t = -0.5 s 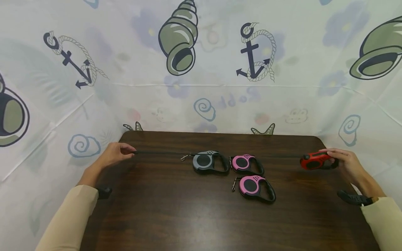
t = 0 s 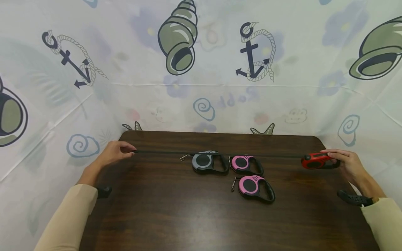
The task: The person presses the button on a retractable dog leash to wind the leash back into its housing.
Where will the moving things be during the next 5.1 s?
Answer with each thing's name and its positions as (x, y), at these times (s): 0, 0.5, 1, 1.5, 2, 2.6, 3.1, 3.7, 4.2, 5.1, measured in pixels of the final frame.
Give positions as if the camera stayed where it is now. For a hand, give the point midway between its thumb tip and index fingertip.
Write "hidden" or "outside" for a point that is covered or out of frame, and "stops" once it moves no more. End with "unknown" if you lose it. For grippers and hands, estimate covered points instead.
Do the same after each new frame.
red retractable dog leash: (317, 161) (317, 162) (314, 162) (310, 161) (306, 162) (299, 160) (294, 161) (285, 160) (279, 161) (267, 161)
left hand: (130, 152) (130, 152) (133, 152) (137, 152) (141, 151) (147, 153) (152, 154) (159, 154) (164, 156) (171, 158)
right hand: (318, 152) (318, 155) (312, 157) (307, 155) (303, 156) (297, 155) (291, 155) (283, 155) (278, 156) (266, 156)

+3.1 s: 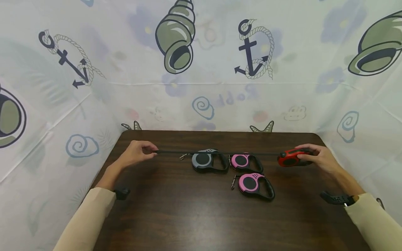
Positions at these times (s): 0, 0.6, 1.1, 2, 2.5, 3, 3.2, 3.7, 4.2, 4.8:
red retractable dog leash: (293, 158) (284, 158) (278, 159) (266, 159) (260, 160) (250, 159) (247, 160) (240, 163) (228, 163) (219, 168)
left hand: (151, 153) (158, 154) (163, 155) (171, 157) (176, 158) (180, 159) (182, 159) (189, 162) (195, 165) (196, 168)
right hand: (290, 152) (282, 152) (278, 154) (266, 154) (260, 154) (253, 155) (250, 155) (242, 157) (229, 160) (217, 163)

